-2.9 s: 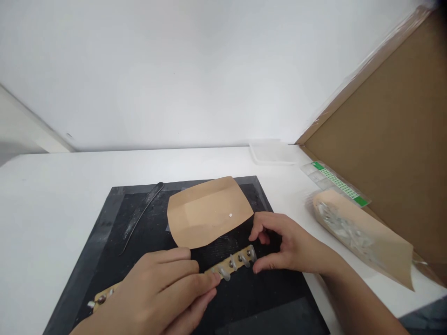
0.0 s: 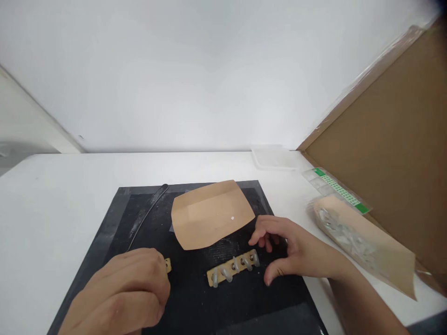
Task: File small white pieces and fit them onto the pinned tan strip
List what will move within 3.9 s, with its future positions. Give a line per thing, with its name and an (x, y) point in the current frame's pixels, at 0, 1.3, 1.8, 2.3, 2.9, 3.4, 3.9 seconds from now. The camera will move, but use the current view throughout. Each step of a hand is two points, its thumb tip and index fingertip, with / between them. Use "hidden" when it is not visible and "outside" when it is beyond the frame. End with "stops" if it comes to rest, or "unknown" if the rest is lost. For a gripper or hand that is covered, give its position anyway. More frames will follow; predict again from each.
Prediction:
tan pinned strip with grey nail tips: (233, 268) (233, 267) (233, 268) (229, 268) (224, 274) stops
right hand: (265, 285)/(253, 247) (264, 272)/(252, 258) (261, 271)/(251, 257) (255, 267)/(248, 255) (248, 277)/(235, 258) (243, 278)/(234, 253) (242, 291)/(236, 262)

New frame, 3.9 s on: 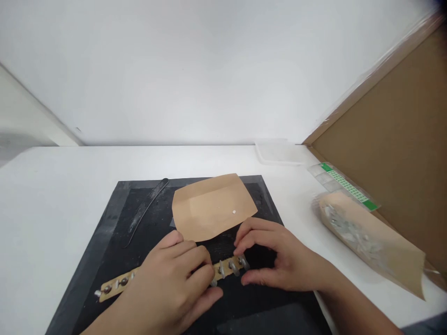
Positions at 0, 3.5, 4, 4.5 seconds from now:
right hand: (244, 288)/(238, 259) (232, 267)/(247, 258) (235, 265)/(237, 253) (237, 276)/(241, 264)

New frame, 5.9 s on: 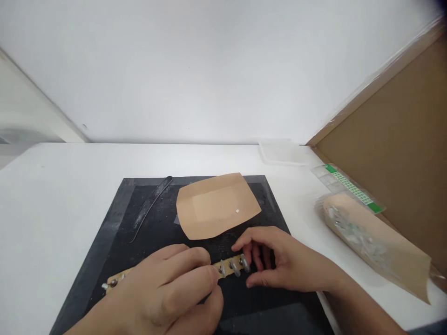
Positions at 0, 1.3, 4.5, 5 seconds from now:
left hand: (206, 285)/(213, 290) (218, 286)/(216, 276) unknown

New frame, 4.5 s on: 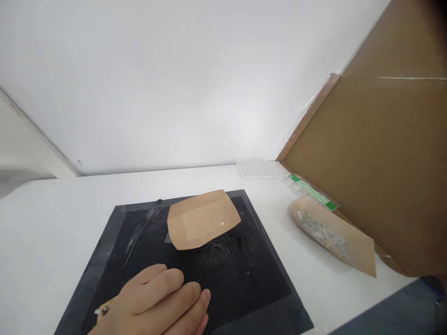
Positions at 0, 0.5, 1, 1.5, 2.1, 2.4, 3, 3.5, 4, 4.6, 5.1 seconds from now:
tan pinned strip with small white pieces: (106, 308) (106, 308) (106, 308) (106, 308) (163, 276) (188, 275) (171, 279) (182, 272) (189, 266) (190, 264) (191, 262)
nearly empty brown paper tray: (203, 220) (203, 220) (203, 220) (198, 218) (199, 209) (201, 209) (204, 206) stops

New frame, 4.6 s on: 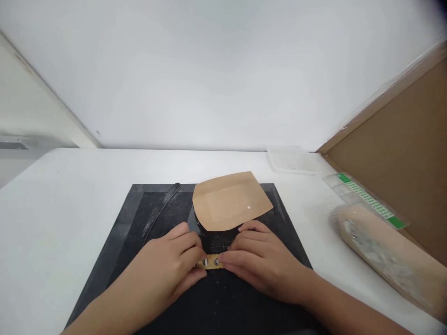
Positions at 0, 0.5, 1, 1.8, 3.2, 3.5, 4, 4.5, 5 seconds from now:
left hand: (205, 266)/(201, 267) (207, 264)/(200, 268) (204, 261)/(206, 266) (196, 260)/(195, 268) (183, 259)/(180, 266) (190, 265)/(186, 265) (206, 264)/(209, 266) (201, 261)/(198, 264) (197, 260)/(198, 268)
right hand: (229, 263)/(221, 258) (226, 263)/(220, 261) (220, 264)/(223, 266) (223, 263)/(209, 255) (224, 263)/(212, 263) stops

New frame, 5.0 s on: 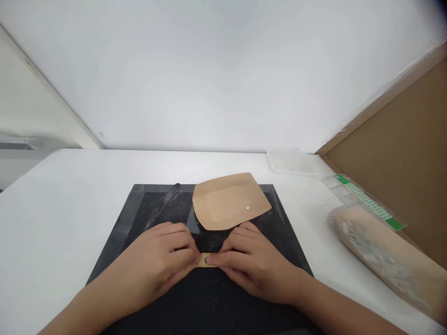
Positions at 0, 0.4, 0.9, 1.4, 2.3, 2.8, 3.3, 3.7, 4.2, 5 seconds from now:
tan pinned strip with small white pieces: (205, 261) (206, 260) (205, 260) (205, 260) (205, 260) (206, 260) (208, 260) (208, 259) (214, 263) (213, 262)
left hand: (196, 258)/(197, 266) (197, 259)/(197, 270) (199, 261)/(194, 273) (196, 255)/(192, 261) (188, 254)/(181, 263) (189, 254)/(183, 264) (188, 256)/(183, 265) (187, 265)/(183, 256) (208, 267)/(217, 266) (208, 263)/(217, 260)
right hand: (222, 262)/(210, 261) (222, 262)/(211, 260) (223, 262)/(210, 261) (223, 263)/(210, 261) (223, 264)/(210, 261) (223, 264)/(211, 262) (224, 263)/(212, 254) (226, 263)/(216, 229) (224, 264)/(212, 236) (225, 264)/(212, 242)

